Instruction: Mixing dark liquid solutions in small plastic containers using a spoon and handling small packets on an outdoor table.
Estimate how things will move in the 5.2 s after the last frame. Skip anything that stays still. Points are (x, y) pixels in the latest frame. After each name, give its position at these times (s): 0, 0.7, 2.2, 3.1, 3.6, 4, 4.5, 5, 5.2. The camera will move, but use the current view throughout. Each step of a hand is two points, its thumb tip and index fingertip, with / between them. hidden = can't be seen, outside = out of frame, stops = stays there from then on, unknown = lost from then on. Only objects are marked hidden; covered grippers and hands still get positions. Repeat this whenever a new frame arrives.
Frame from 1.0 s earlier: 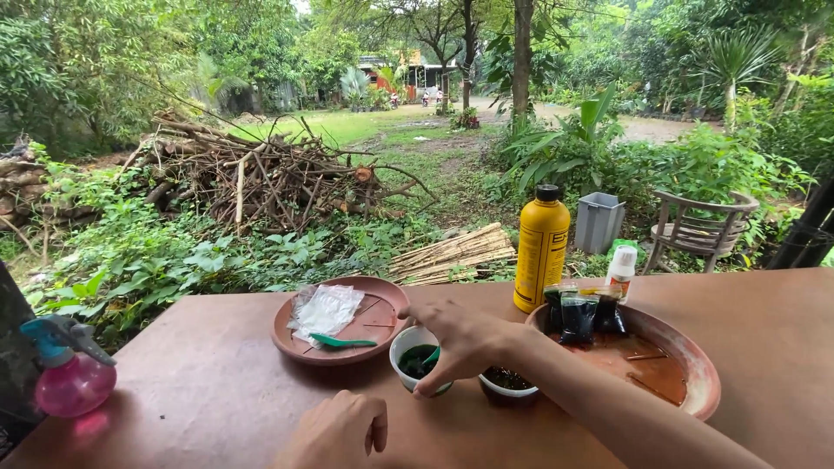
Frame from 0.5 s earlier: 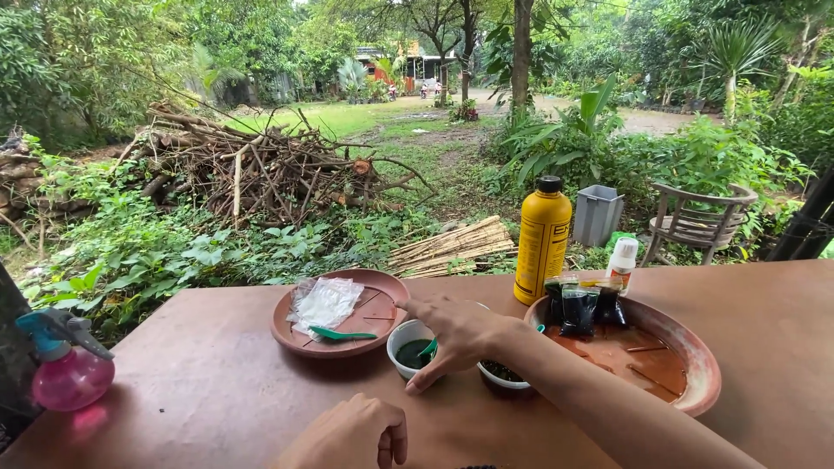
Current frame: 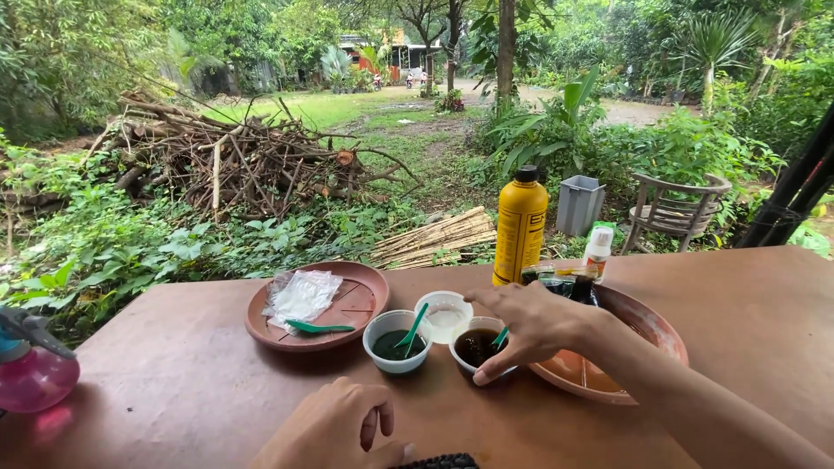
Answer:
small plastic cup of dark brown liquid with a green spoon: (480, 350) (488, 357) (533, 456) (533, 456) (533, 456) (533, 456) (533, 456) (533, 456) hidden
left hand: (398, 454)/(378, 441) (410, 439)/(394, 423) (420, 436)/(400, 425) (406, 446)/(416, 449) (420, 446)/(409, 447) (421, 443)/(410, 443) (420, 433)/(402, 437) (322, 291)/(314, 276) (318, 294)/(315, 275)
right hand: (477, 379)/(465, 294) (486, 392)/(470, 301) (543, 452)/(513, 385) (624, 327)/(630, 301) (622, 330)/(629, 306) stops

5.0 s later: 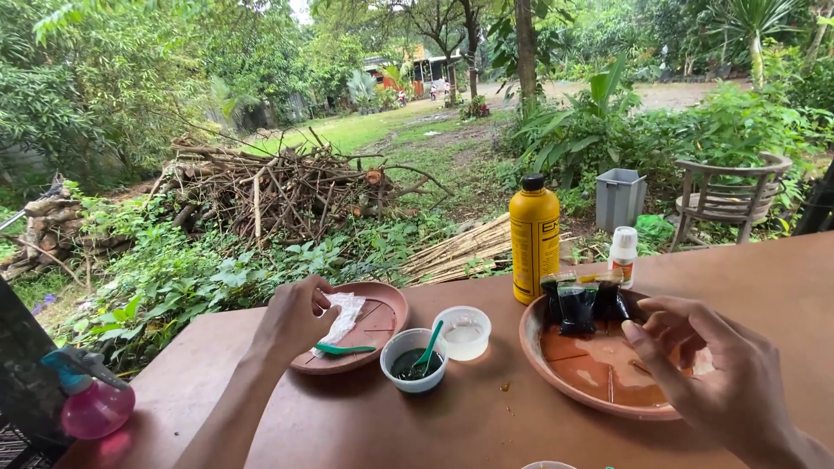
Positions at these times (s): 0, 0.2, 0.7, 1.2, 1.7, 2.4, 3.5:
small clear empty plastic bag: (339, 315) (339, 315) (350, 302) (354, 303) (351, 300) (314, 289) outside
left hand: (340, 310)/(332, 296) (341, 313)/(337, 294) (347, 314)/(344, 297) (348, 316)/(346, 303) (332, 311)/(339, 293) (314, 294)/(301, 269) (443, 442)/(435, 364)
right hand: (634, 339)/(640, 308) (634, 337)/(639, 308) (624, 340)/(628, 312) (620, 344)/(626, 313) (618, 344)/(625, 318) (618, 347)/(624, 317) (513, 399)/(505, 380)

